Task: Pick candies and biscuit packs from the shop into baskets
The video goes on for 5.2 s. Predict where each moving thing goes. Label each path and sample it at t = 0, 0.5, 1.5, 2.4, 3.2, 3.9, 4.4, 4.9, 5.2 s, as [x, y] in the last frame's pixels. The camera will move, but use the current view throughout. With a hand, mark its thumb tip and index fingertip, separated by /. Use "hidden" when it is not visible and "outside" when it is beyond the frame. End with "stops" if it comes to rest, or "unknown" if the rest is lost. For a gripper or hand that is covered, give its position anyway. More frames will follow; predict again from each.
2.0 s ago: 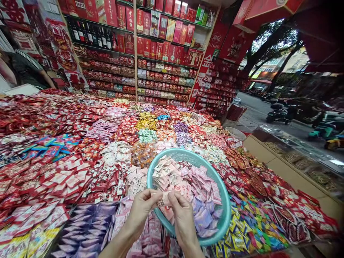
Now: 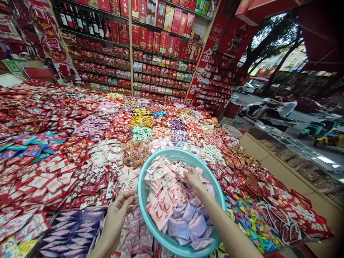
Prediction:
pale pink candy packet: hidden hidden hidden hidden [135, 182] [146, 182] [146, 194] [149, 196] [149, 203]
left hand: [135, 195]/[135, 193] [129, 197]/[130, 194] [123, 188]/[125, 188] [136, 184]/[133, 186] [138, 185]/[134, 184] [145, 184]/[147, 173] [139, 187]/[142, 194] [145, 189]/[146, 191] [148, 195]/[149, 200]

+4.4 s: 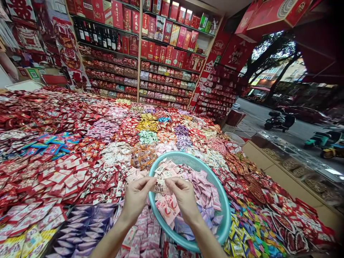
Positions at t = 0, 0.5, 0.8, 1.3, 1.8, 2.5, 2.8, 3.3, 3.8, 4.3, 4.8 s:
pale pink candy packet: [161, 186] [163, 188] [163, 195] [164, 193] [165, 205] [189, 178] [186, 177] [182, 179] hidden hidden hidden
left hand: [155, 180]/[156, 187] [160, 182]/[160, 185] [162, 188]/[162, 193] [163, 188]/[163, 187] [169, 208]/[161, 210] [138, 181]/[137, 181] [135, 180]/[134, 180] [121, 180]/[121, 180] [140, 181]/[139, 176] [142, 179]/[139, 174] [139, 172]/[133, 171]
right hand: [167, 180]/[165, 184] [168, 181]/[166, 187] [170, 188]/[167, 195] [170, 193]/[166, 197] [171, 206]/[171, 213] [191, 176]/[191, 173] [187, 175]/[189, 175] [183, 176]/[184, 178] [185, 176]/[186, 178] [189, 175]/[190, 178] [191, 173]/[191, 174]

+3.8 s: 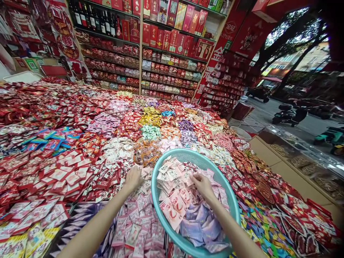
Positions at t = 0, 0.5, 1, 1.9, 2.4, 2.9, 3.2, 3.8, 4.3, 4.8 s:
pale pink candy packet: hidden [143, 172] [138, 169] [167, 214] [176, 219] [209, 175] [191, 174] [188, 176] hidden hidden
left hand: [143, 179]/[142, 173] [145, 177]/[141, 171] [142, 171]/[136, 169] [167, 208]/[167, 210] [175, 213]/[176, 213] [148, 189]/[147, 183] [140, 186]/[138, 181] [125, 180]/[123, 177] [141, 175]/[140, 173] unknown
right hand: [191, 176]/[192, 178] [196, 176]/[197, 178] [198, 175]/[197, 175] [175, 210]/[170, 214] [182, 215]/[177, 213] [204, 178]/[201, 176] [194, 172]/[193, 172] [190, 175]/[189, 175] [193, 176]/[193, 176] [214, 199]/[213, 195]

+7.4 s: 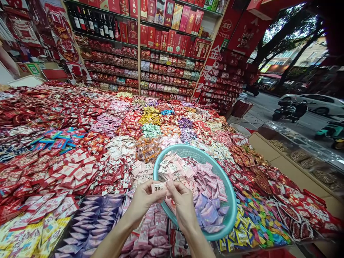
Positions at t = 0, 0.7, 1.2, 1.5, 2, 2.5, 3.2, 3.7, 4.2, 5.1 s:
teal plastic basket: [195, 192] [195, 192] [195, 192] [195, 192] [195, 192] [194, 190] [206, 161] [192, 193] stops
pale pink candy packet: [159, 188] [199, 165] [187, 163] [184, 163] [189, 162] hidden hidden hidden hidden hidden
left hand: [167, 190]/[166, 186] [150, 179]/[150, 178] [136, 176]/[137, 176] [115, 181]/[115, 180] [143, 166]/[142, 166] [167, 149]/[171, 154] unknown
right hand: [169, 182]/[167, 188] [201, 161]/[201, 162] [188, 158]/[189, 161] [186, 159]/[188, 164] [194, 160]/[194, 162] [231, 193]/[223, 190] [246, 152]/[243, 153] [220, 163]/[214, 165] [216, 164]/[212, 168] [180, 159]/[182, 159]

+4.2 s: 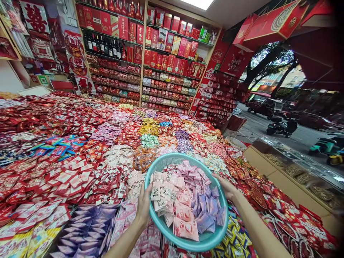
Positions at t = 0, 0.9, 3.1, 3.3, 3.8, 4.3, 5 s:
dark red and white candy packet: hidden hidden [122, 172] [137, 192] [149, 200] [164, 182] [167, 168]
left hand: [150, 185]/[151, 181] [148, 186]/[146, 181] [129, 171]/[124, 177] [139, 190]/[138, 198] [144, 194]/[144, 210] [137, 184]/[143, 186] [127, 172]/[125, 167]
right hand: [210, 175]/[207, 178] [177, 169]/[178, 169] [182, 221]/[185, 216] [150, 200]/[150, 196] [159, 201]/[161, 213] [168, 177]/[171, 185] [167, 167]/[170, 167]

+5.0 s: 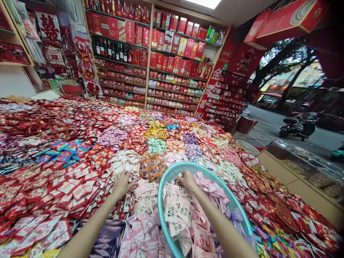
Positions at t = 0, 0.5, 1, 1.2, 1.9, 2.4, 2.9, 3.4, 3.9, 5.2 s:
dark red and white candy packet: hidden hidden [137, 177] [156, 184] [167, 204] [166, 210] [177, 189] [177, 177] hidden hidden
left hand: [133, 182]/[132, 175] [135, 182]/[132, 177] [140, 179]/[138, 171] [149, 191]/[153, 173] [161, 199]/[161, 203] [163, 206]/[164, 208] [148, 196]/[150, 189] [113, 185]/[112, 182] [121, 185]/[120, 179] [173, 188]/[174, 193]
right hand: [178, 178]/[181, 178] [183, 176]/[184, 174] [175, 186]/[175, 181] [169, 186]/[166, 183] [176, 196]/[174, 197] [171, 204]/[168, 204] [182, 185]/[180, 187] [176, 174]/[180, 175] [183, 174]/[185, 170] [186, 187]/[183, 187]

